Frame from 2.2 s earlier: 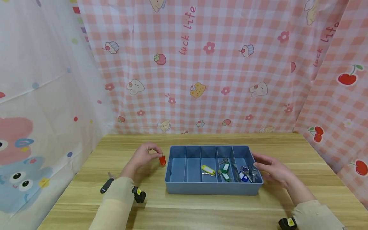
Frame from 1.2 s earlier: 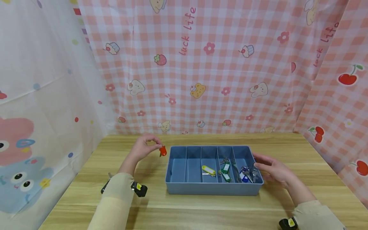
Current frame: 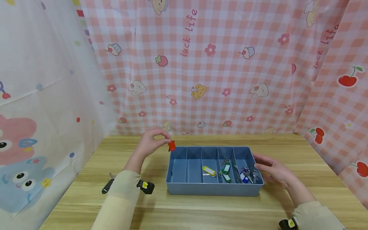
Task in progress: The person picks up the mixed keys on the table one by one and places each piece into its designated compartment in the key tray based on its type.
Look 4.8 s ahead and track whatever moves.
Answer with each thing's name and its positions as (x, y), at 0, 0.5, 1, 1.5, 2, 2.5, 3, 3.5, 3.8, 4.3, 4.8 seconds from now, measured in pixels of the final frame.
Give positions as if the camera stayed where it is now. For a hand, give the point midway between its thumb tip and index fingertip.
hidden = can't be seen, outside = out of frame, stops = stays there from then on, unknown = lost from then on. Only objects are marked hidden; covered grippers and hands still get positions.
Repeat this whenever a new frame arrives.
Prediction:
key with red tag: (172, 146) (180, 145) (190, 148) (194, 152) (195, 156) (195, 157) (194, 160) (196, 167) stops
left hand: (170, 138) (178, 138) (188, 140) (193, 143) (194, 149) (194, 150) (194, 150) (195, 146) (194, 144) (191, 142) (185, 142)

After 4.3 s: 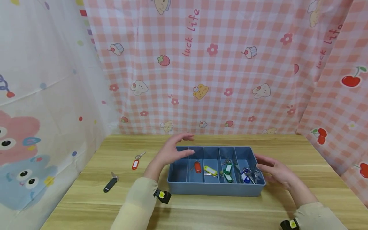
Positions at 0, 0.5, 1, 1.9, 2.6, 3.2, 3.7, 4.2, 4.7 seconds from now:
left hand: (193, 142) (187, 142) (177, 142) (157, 141) (143, 140) (138, 145) (139, 152) (140, 154) (140, 156)

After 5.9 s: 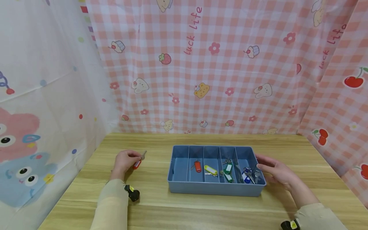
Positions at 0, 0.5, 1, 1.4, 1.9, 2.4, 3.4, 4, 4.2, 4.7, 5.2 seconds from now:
key with red and white tag: (138, 163) (141, 161) (147, 161) (152, 159) (159, 153) (164, 149) (177, 144) (184, 149) (187, 153) (193, 159) (195, 165)
left hand: (142, 156) (146, 154) (151, 153) (155, 152) (160, 147) (164, 142) (177, 137) (185, 141) (188, 144) (194, 151) (197, 157)

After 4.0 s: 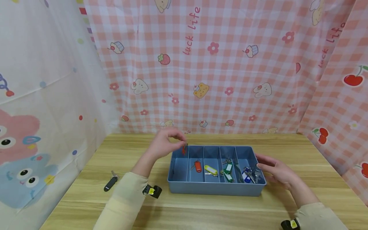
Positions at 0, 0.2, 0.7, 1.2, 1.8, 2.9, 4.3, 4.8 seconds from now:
key with red and white tag: (184, 149) (187, 153) (193, 159) (195, 165) (196, 170) (194, 176) stops
left hand: (185, 141) (188, 144) (193, 151) (196, 157) (198, 160) (190, 160) (143, 159) (131, 160)

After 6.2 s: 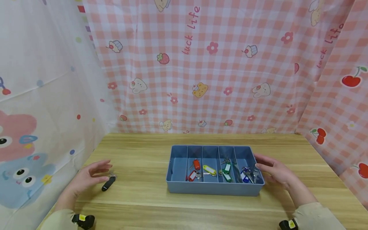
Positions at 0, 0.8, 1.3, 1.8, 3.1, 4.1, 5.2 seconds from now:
key with black tag: (109, 183) (109, 183) (109, 183) (108, 182) (109, 183) (119, 179) (139, 167)
left hand: (113, 167) (113, 171) (114, 173) (114, 174) (115, 174) (121, 167) (138, 159)

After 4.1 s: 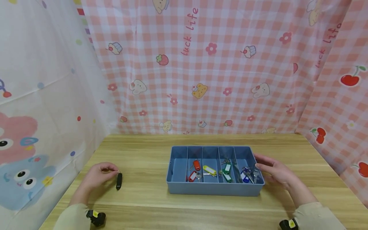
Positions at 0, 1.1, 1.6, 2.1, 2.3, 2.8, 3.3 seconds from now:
key with black tag: (119, 180) (139, 167) (147, 163) (156, 159) (159, 157) (170, 156) hidden
left hand: (121, 169) (138, 160) (145, 155) (154, 151) (157, 149) (168, 147) unknown

